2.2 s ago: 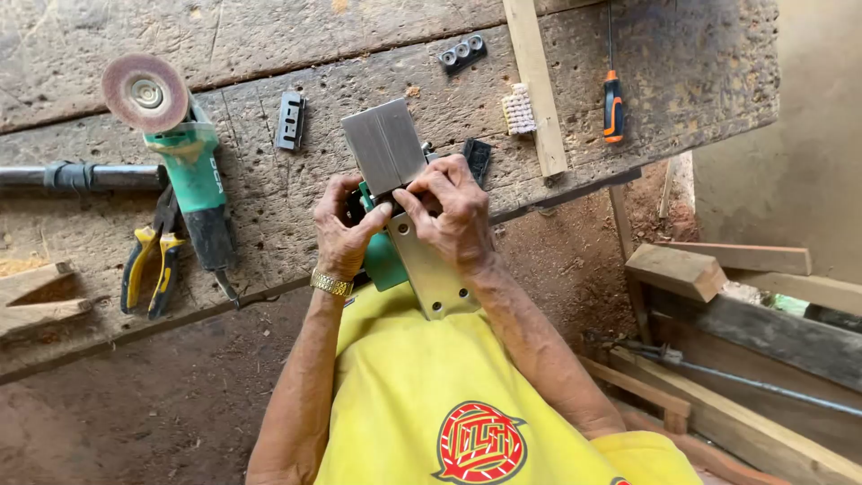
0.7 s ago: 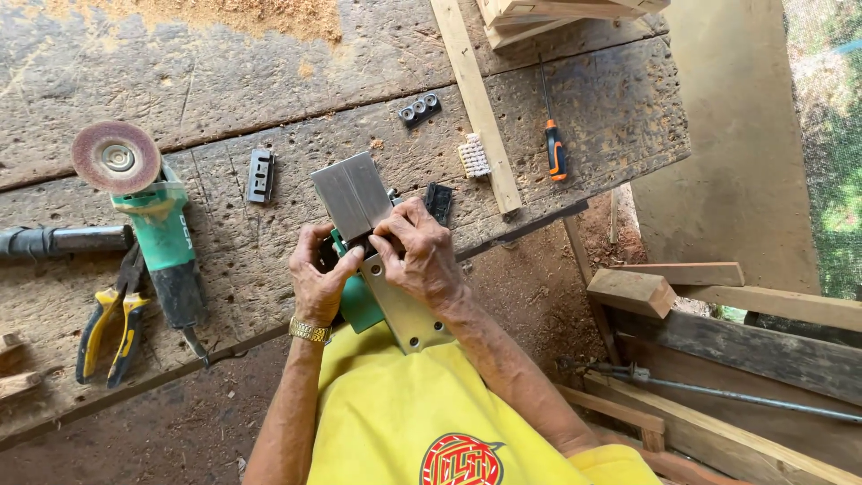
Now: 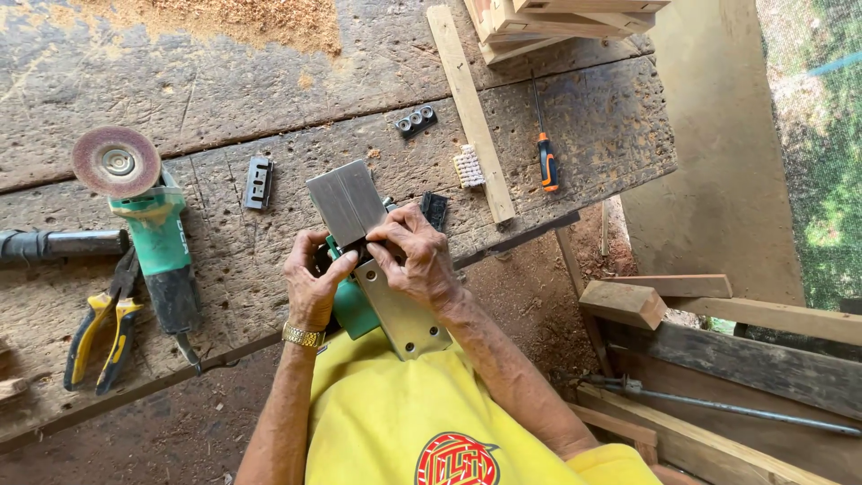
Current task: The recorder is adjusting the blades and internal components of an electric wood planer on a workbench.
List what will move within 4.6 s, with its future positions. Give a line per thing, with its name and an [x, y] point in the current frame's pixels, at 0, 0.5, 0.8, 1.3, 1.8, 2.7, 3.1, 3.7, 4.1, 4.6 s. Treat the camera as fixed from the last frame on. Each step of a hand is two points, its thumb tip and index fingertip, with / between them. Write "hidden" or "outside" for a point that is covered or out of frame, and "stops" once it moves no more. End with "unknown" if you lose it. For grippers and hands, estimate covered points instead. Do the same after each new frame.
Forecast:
green electric wood planer: [369, 261] [367, 261] [363, 260] [354, 262] [348, 263] [353, 259] [354, 260] [381, 192] [372, 212] [364, 223]
left hand: [355, 256]/[334, 240] [354, 257]/[332, 240] [348, 257]/[322, 238] [335, 268]/[308, 246] [339, 271]/[303, 251] [334, 267]/[298, 248] [340, 284]/[276, 274] [332, 206]/[344, 200] [320, 228]/[335, 230] [314, 241]/[331, 241]
right hand: [369, 242]/[370, 240] [364, 243]/[366, 241] [388, 253]/[409, 211] [371, 226]/[384, 219] [369, 215]/[374, 219] [370, 210]/[348, 196] [365, 199]/[349, 201] [384, 105]/[387, 118] [377, 145]/[370, 151] [362, 159]/[372, 166]

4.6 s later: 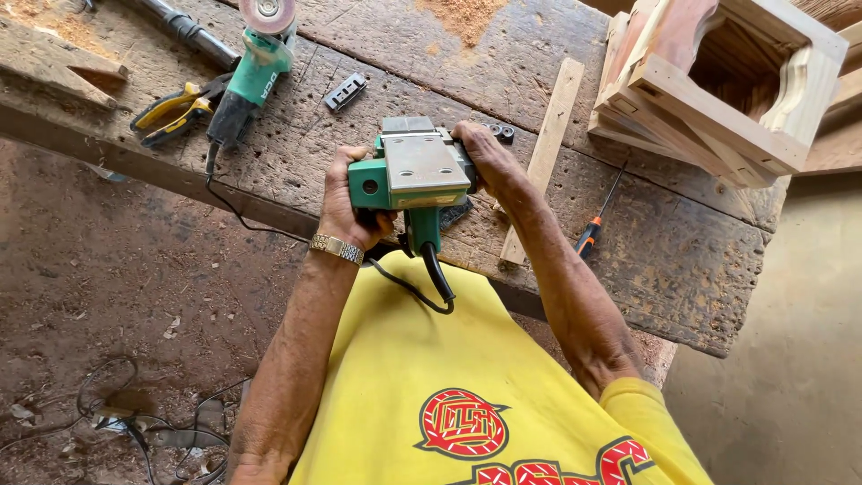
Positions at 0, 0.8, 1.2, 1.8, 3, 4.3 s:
green electric wood planer: [414, 175] [399, 173] [401, 171] [387, 162] [378, 197] [372, 191]
metal T-handle socket wrench: hidden hidden hidden hidden [426, 175] [405, 195]
left hand: [363, 146]/[377, 162] [345, 148]/[359, 163] [346, 144]/[358, 161] [363, 156]/[336, 135] [388, 197]/[329, 162] [382, 173]/[342, 160]
right hand: [450, 133]/[454, 147] [438, 129]/[440, 141] [436, 130]/[439, 142] [436, 112]/[428, 116] [408, 199]/[405, 184] [402, 199]/[404, 190]

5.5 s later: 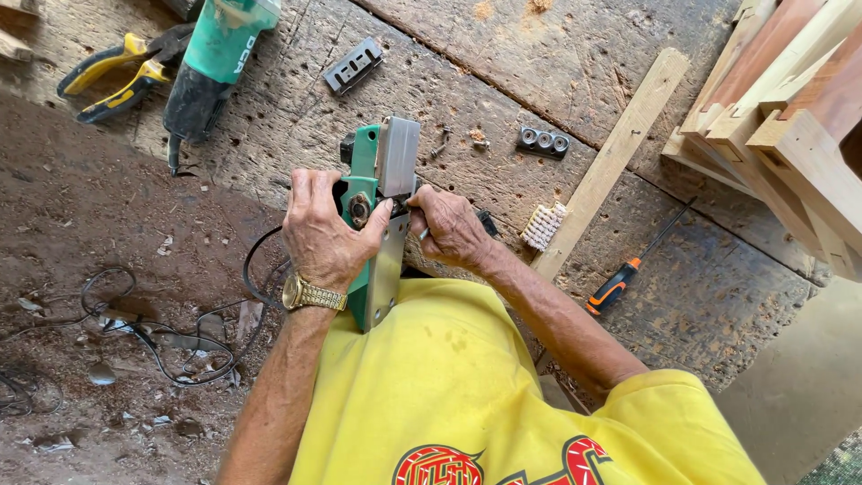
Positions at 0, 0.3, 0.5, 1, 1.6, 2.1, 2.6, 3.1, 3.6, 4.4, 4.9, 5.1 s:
metal T-handle socket wrench: [419, 222] [417, 221] [412, 209] [426, 212] [409, 232] [417, 212] [410, 239] [402, 221] [404, 220] [424, 230] [423, 227] [423, 217]
left hand: [394, 200]/[343, 177] [395, 200]/[343, 176] [393, 199]/[342, 175] [391, 206]/[341, 179] [384, 208]/[343, 177] [386, 211]/[344, 177] [387, 225]/[348, 181] [388, 223]/[349, 178] [391, 219]/[346, 180] [395, 213]/[345, 178] stops
right hand: [414, 217]/[412, 206] [414, 214]/[410, 204] [416, 199]/[410, 197] [425, 210]/[419, 202] [405, 221]/[400, 208] [408, 206]/[405, 203] [399, 229]/[401, 219] [394, 210]/[400, 209] [407, 217]/[407, 221] [417, 212]/[419, 210] [415, 209]/[418, 206] [412, 199]/[413, 198]

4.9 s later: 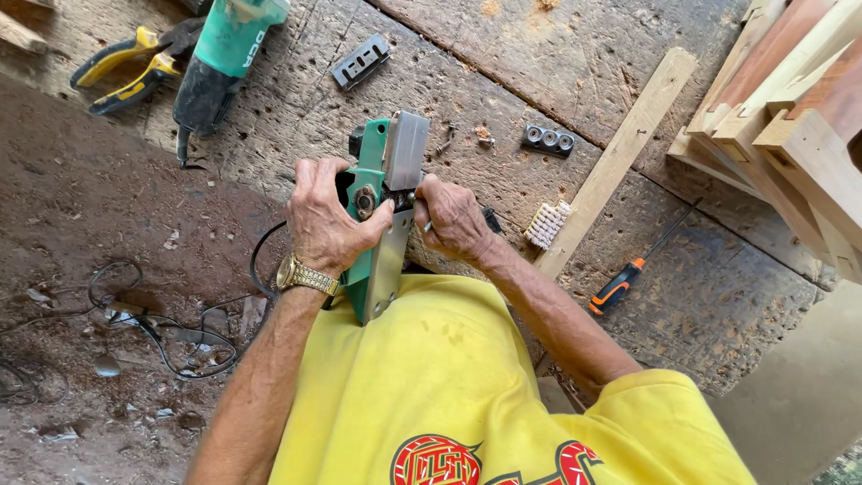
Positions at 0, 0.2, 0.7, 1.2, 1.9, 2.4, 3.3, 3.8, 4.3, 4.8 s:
green electric wood planer: [379, 214] [377, 212] [371, 204] [377, 214] [376, 214] [370, 202] [377, 214] [374, 210] [367, 201] [370, 201]
metal T-handle socket wrench: [424, 220] [424, 210] [420, 203] [435, 217] [416, 219] [411, 212] [413, 224] [408, 223] [403, 204] [466, 194]
left hand: [397, 205]/[349, 168] [396, 201]/[346, 163] [382, 194]/[340, 158] [393, 200]/[342, 165] [395, 203]/[341, 165] [387, 190]/[336, 156] [383, 210]/[344, 163] [384, 207]/[345, 160] [379, 197]/[336, 150] [376, 189]/[329, 138]
right hand: [417, 202]/[420, 198] [413, 192]/[415, 191] [410, 165]/[418, 191] [426, 207]/[433, 211] [405, 201]/[404, 198] [396, 175]/[408, 196] [402, 210]/[401, 209] [400, 208]/[395, 202] [390, 153]/[396, 188] [453, 176]/[472, 182]

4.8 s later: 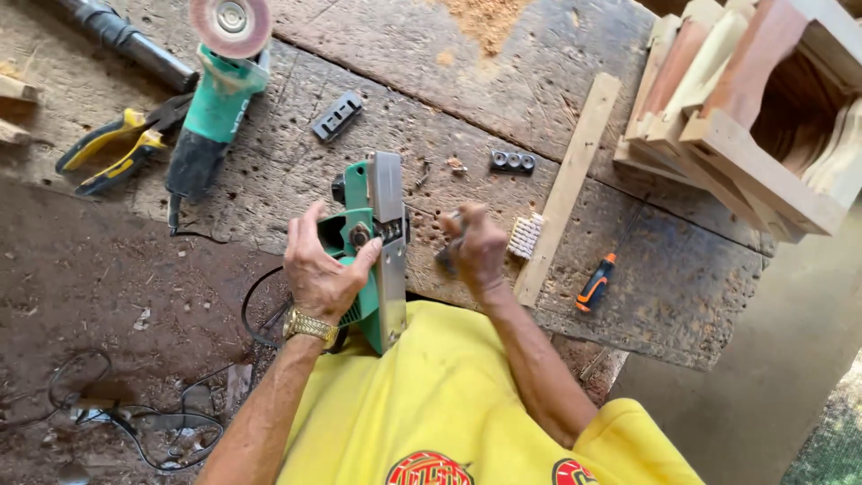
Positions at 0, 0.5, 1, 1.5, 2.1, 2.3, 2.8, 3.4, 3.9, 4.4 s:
green electric wood planer: [370, 251] [366, 255] [357, 253] [362, 254] [370, 267] [379, 270] [376, 272] [373, 260] stops
metal T-handle socket wrench: [454, 229] [510, 220] stops
slotted grey planer blade assembly: [337, 117] [337, 117] [337, 117] [337, 117] [337, 117] [333, 141] [347, 88] [428, 256] [430, 285] [434, 291]
left hand: [376, 238]/[325, 199] [384, 267]/[328, 255] [377, 256]/[327, 252] [384, 248]/[310, 239] [383, 255]/[313, 224] [386, 249]/[316, 229] [383, 268]/[312, 238] [423, 318]/[382, 268] [419, 310]/[421, 308] [428, 304]/[429, 316]
right hand: [440, 215]/[459, 217] [395, 268]/[402, 220] [383, 269]/[399, 217] [385, 275]/[404, 251] [369, 134]/[367, 123] [345, 144]/[341, 125] [355, 93]/[347, 96] [430, 281]/[456, 217] [421, 307]/[443, 265] [425, 310]/[438, 279]

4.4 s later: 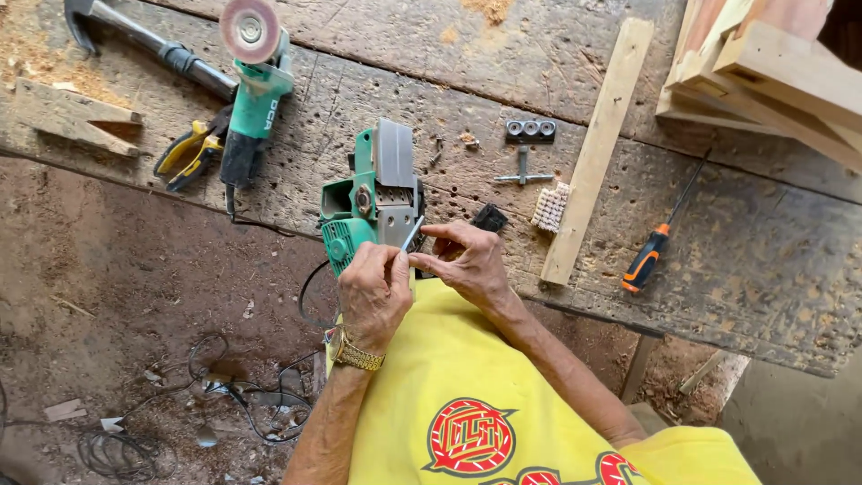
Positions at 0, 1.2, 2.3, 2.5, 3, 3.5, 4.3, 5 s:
green electric wood planer: [376, 216] [376, 216] [374, 217] [376, 215] [389, 219] [413, 233] [398, 238] [402, 232]
slotted grey planer blade assembly: [411, 237] [403, 219] [392, 198] [395, 198] [401, 197] hidden hidden hidden
left hand: [400, 248]/[405, 261] [402, 232]/[395, 238] [353, 210]/[319, 202] [372, 220]/[328, 204] [377, 240]/[358, 227] [382, 260]/[384, 227] [398, 231]/[392, 184] [402, 232]/[392, 195]
right hand: [410, 259]/[424, 230] [403, 243]/[413, 224] [391, 201]/[406, 203] [391, 194]/[406, 200] [399, 199]/[427, 186] [407, 227]/[454, 191] [413, 237]/[442, 197] [442, 225]/[446, 196]

